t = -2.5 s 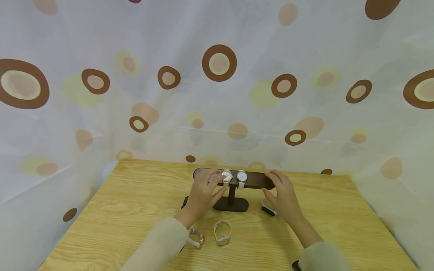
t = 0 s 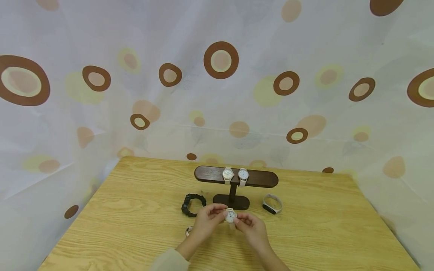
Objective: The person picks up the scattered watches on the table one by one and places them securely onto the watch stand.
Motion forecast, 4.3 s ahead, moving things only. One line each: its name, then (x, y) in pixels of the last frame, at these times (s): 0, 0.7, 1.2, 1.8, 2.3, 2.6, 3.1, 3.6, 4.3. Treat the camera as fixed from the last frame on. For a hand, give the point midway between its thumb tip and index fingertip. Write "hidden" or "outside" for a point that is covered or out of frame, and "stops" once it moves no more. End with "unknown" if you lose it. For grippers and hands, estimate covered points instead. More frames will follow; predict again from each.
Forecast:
beige watch with white dial: (231, 217) (237, 213) (250, 205) (277, 197) (283, 191) (284, 185) (278, 177) (274, 177) (274, 178)
left hand: (232, 207) (239, 203) (230, 194) (213, 175) (209, 173) stops
right hand: (238, 215) (243, 209) (256, 202) (282, 195) (289, 189) (289, 183) (285, 175) (281, 174) (278, 177)

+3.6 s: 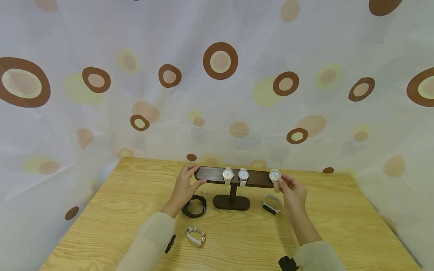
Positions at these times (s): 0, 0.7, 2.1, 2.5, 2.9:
beige watch with white dial: (275, 177) (274, 179) (272, 178) (269, 178) (265, 178)
right hand: (281, 174) (279, 177) (274, 177) (270, 178) (268, 178)

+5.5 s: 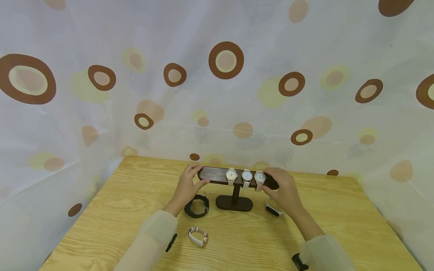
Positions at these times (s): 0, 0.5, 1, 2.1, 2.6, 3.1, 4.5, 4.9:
rose-gold watch with white strap: (198, 237) (198, 237) (198, 237) (206, 237) (210, 236) (221, 222) (230, 215) (229, 209)
left hand: (212, 172) (211, 172) (202, 179) (214, 233) (216, 229) (225, 215) (232, 210) (234, 207)
right hand: (265, 178) (275, 183) (253, 199) (215, 233) (218, 231) (229, 217) (238, 210) (237, 204)

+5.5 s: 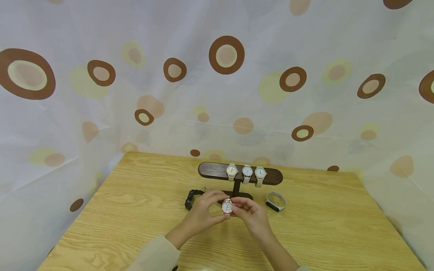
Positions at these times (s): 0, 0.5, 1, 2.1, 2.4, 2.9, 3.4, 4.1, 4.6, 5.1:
rose-gold watch with white strap: (227, 207) (217, 201) (201, 191) (190, 170) (195, 168) (199, 169) (200, 168) (201, 170) (201, 170) (209, 170)
left hand: (234, 205) (224, 200) (208, 190) (199, 168) (203, 167) (207, 167) (208, 168) (208, 169) (209, 169) (215, 169)
right hand: (236, 201) (250, 198) (273, 185) (273, 176) stops

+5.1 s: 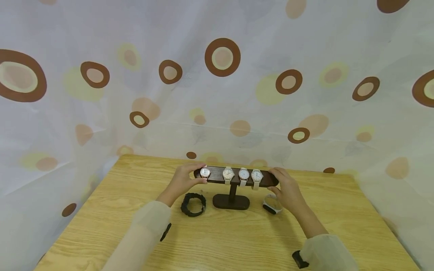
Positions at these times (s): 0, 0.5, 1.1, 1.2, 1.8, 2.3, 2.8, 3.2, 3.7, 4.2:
rose-gold watch with white strap: (205, 172) (207, 172) (208, 173) (208, 173) (213, 174) stops
left hand: (212, 172) (214, 172) (216, 172) (216, 172) (220, 173) (220, 172) (222, 172) (222, 172) (222, 172) (214, 167)

